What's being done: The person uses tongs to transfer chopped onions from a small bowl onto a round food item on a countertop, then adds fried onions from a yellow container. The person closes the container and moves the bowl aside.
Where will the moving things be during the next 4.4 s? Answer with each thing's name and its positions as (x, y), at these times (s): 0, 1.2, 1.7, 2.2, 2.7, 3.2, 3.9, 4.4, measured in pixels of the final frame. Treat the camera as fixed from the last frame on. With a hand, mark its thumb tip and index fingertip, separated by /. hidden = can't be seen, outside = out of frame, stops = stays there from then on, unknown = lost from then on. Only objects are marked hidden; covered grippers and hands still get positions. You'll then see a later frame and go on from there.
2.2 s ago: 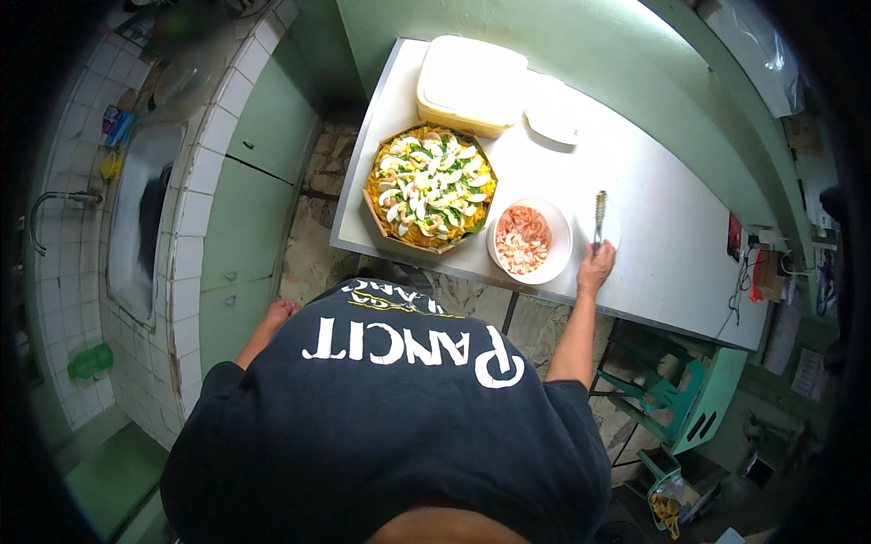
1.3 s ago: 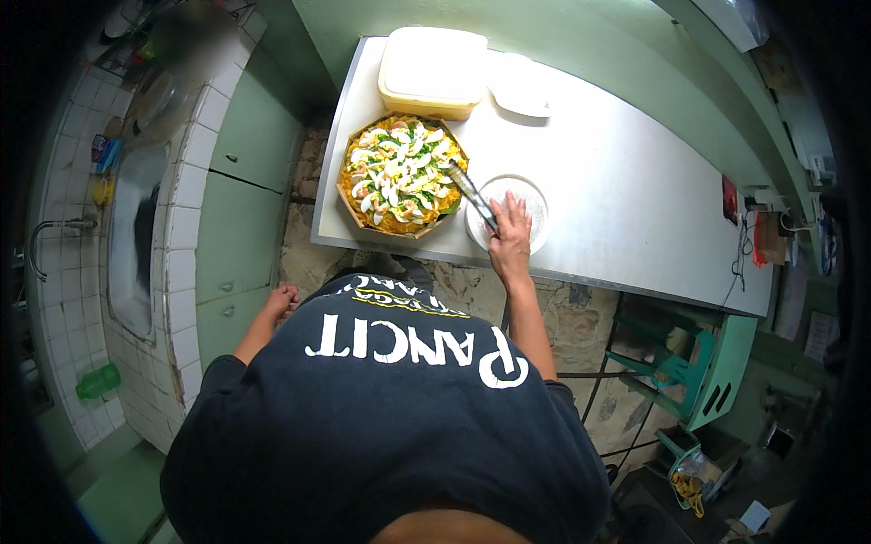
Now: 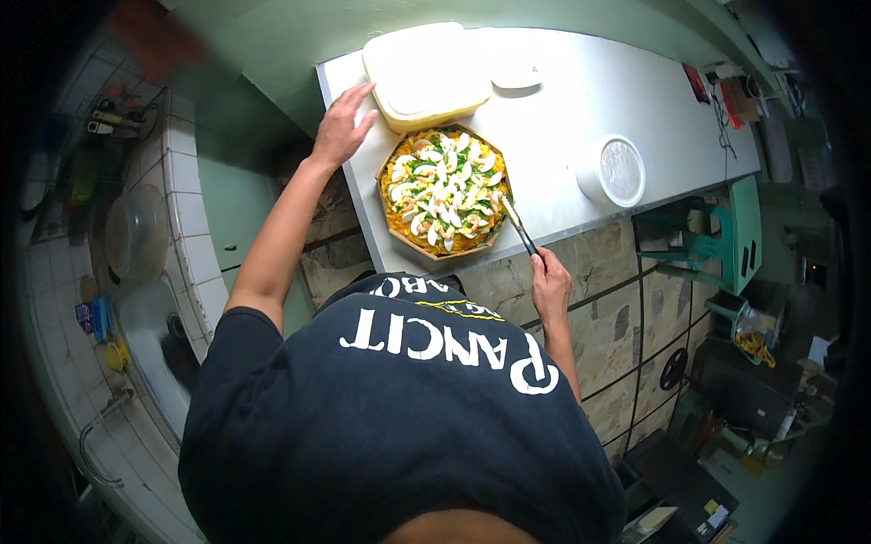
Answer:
metal tongs: (520, 228) (522, 187) (484, 85) (486, 77) (498, 127) (490, 145) (490, 95) (477, 69)
yellow rectangular container lid: (426, 69) (425, 68) (411, 14) (402, 9) stops
left hand: (373, 114)/(370, 86) (407, 112)/(410, 104) (368, 8)/(373, 2) (317, 216)/(314, 221) (319, 302)/(322, 301) (315, 298)/(317, 295) (319, 296)/(321, 295) (317, 304)/(320, 301)
right hand: (537, 256)/(537, 251) (537, 216)/(540, 209) (509, 102)/(514, 105) (508, 90)/(515, 94) (531, 128)/(528, 138) (524, 153)/(520, 142) (527, 113)/(524, 112) (503, 75)/(507, 78)

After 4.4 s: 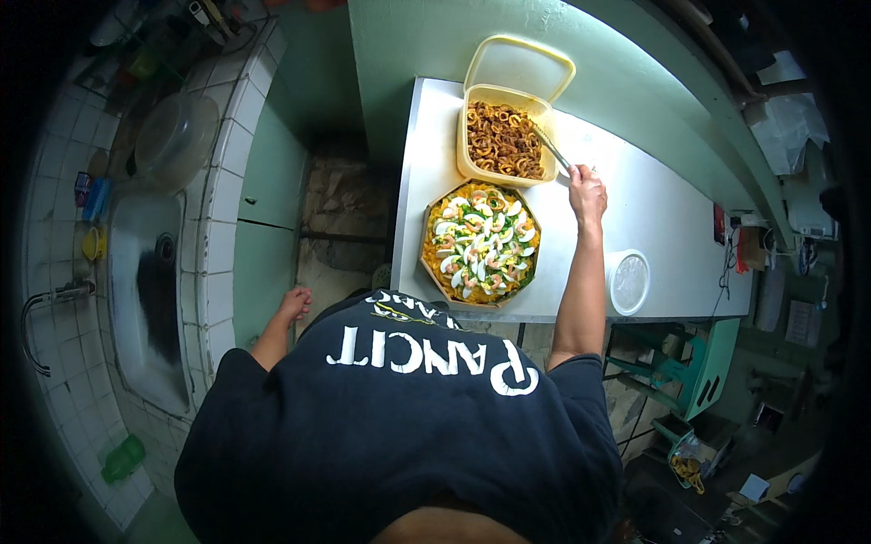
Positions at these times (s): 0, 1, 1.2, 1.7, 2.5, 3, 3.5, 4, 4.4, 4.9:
metal tongs: (553, 151) (537, 139) (516, 212) (531, 196) (536, 157) (484, 260) (523, 196) (508, 138) (498, 141) (540, 175)
right hand: (573, 166)/(573, 169) (558, 158)/(560, 159) (545, 225)/(544, 224) (559, 222)/(554, 221) (558, 179)/(558, 181) (517, 273)/(514, 271) (545, 223)/(542, 221) (527, 150)/(533, 155) (520, 154)/(527, 162) (565, 201)/(562, 202)

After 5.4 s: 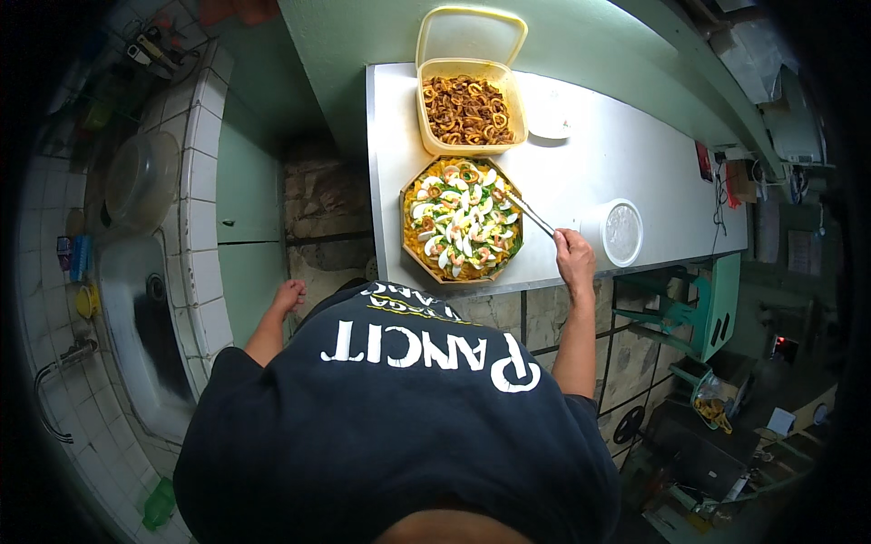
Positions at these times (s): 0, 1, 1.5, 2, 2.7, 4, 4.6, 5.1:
metal tongs: (532, 215) (500, 119) (483, 137) (515, 116) (504, 106) (506, 134) stops
left hand: (302, 282)/(305, 282) (299, 302)/(302, 302) (301, 289)/(303, 288) (297, 301)/(300, 301) (298, 300)/(300, 299) (302, 299)/(305, 299) (304, 298)/(307, 296) (304, 289)/(307, 288)
right hand: (561, 232)/(560, 233) (525, 128)/(530, 132) (499, 137)/(501, 136) (537, 121)/(542, 124) (533, 108)/(538, 108) (527, 134)/(530, 140) (520, 127)/(524, 129) (521, 127)/(526, 128)

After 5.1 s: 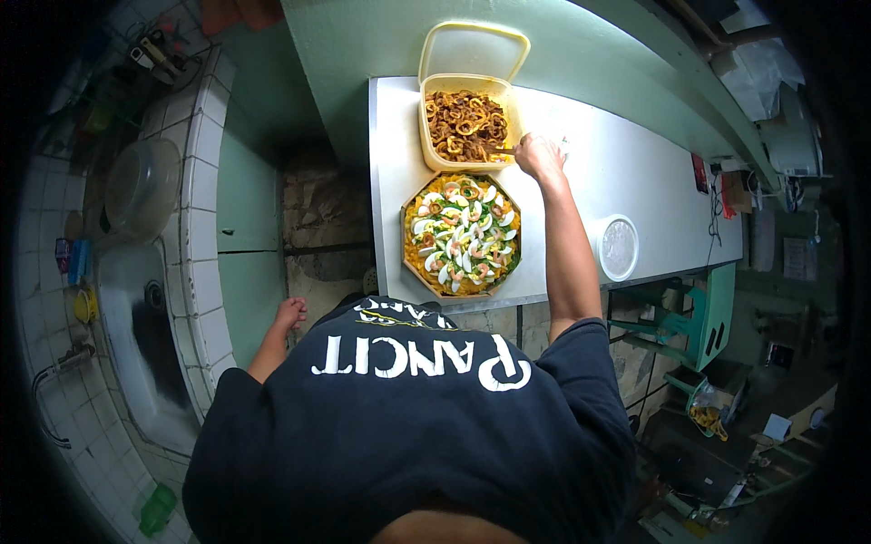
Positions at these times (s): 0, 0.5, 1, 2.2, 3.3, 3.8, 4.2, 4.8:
metal tongs: (504, 151) (517, 138) (515, 141) (521, 158) (488, 291) (487, 299) (540, 214) (507, 156)
left hand: (302, 300)/(305, 299) (298, 302)/(301, 301) (299, 305)/(302, 304) (300, 297)/(303, 296) (300, 305)/(302, 304) (303, 295)/(305, 295) (300, 301)/(303, 300) (294, 325)/(296, 323)
right hand: (521, 144)/(526, 145) (542, 145)/(547, 147) (543, 146)/(542, 144) (546, 171)/(547, 172) (519, 307)/(513, 307) (514, 324)/(513, 322) (558, 244)/(548, 242) (534, 163)/(539, 164)

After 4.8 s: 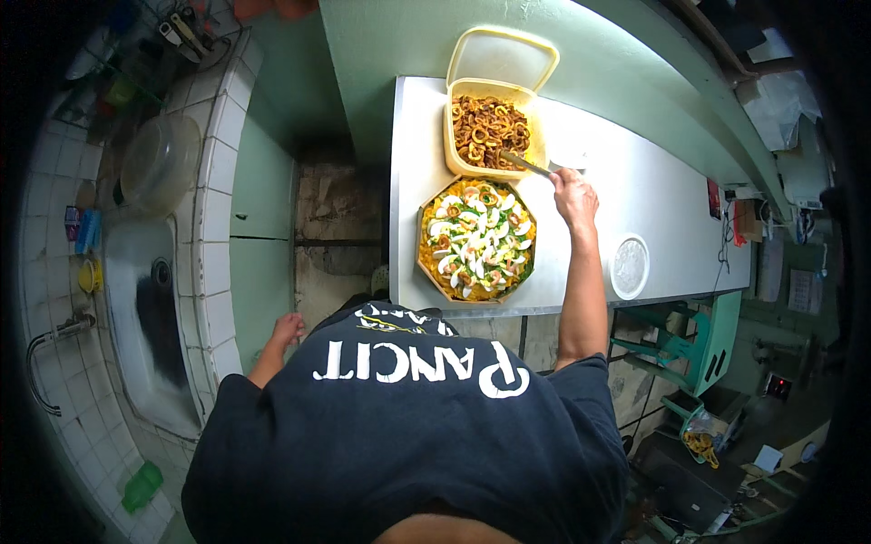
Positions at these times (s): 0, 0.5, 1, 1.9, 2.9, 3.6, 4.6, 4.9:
metal tongs: (528, 166) (535, 285) (533, 285) (495, 143) (531, 127) (562, 273) (531, 156) (540, 139)
left hand: (300, 315)/(302, 314) (305, 289)/(309, 290) (309, 283)/(312, 283) (303, 307)/(305, 307) (307, 295)/(310, 295) (304, 284)/(306, 285) (307, 289)/(309, 289) (303, 300)/(306, 300)
right hand: (554, 175)/(559, 177) (570, 294)/(571, 294) (565, 298)/(568, 298) (523, 152)/(526, 152) (554, 133)/(558, 135) (591, 290)/(591, 287) (557, 174)/(558, 169) (560, 153)/(565, 155)

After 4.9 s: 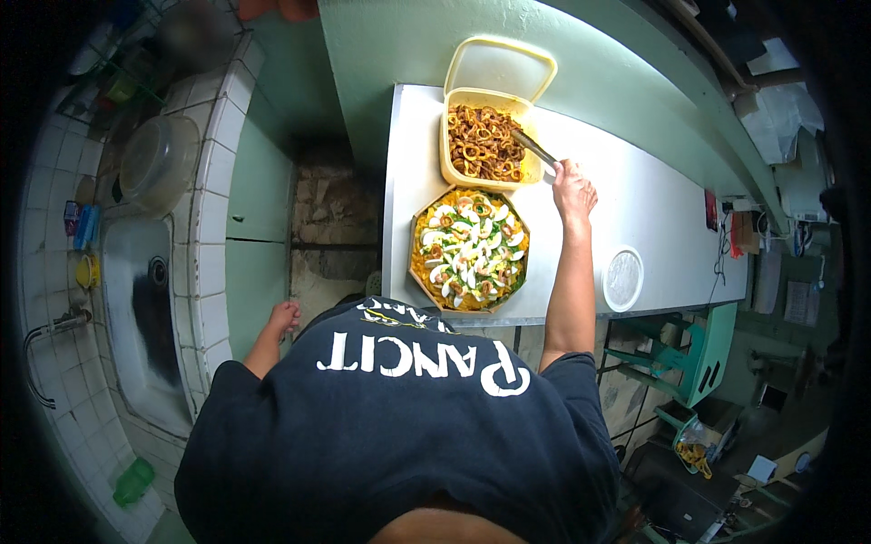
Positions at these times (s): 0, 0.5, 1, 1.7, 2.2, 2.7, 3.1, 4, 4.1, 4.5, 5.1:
metal tongs: (536, 150) (530, 136) (532, 139) (545, 267) (540, 274) (538, 278) (552, 187) (489, 164) (508, 168) (512, 119) (508, 127)
left hand: (298, 303)/(300, 304) (299, 296)/(302, 297) (453, 136)/(453, 92) (291, 290)/(281, 271) (301, 273)/(300, 270) (292, 290)/(293, 289) (298, 276)/(298, 273) (289, 302)/(291, 300) (287, 302)/(290, 300) (290, 313)/(291, 311) (292, 304)/(294, 302)
right hand: (556, 164)/(560, 166) (551, 145)/(554, 149) (554, 151)/(557, 156) (569, 288)/(567, 289) (564, 298)/(562, 298) (564, 297)/(563, 298) (576, 214)/(574, 213) (512, 173)/(514, 171) (524, 172)/(526, 172) (533, 132)/(538, 134) (532, 132)/(536, 137)

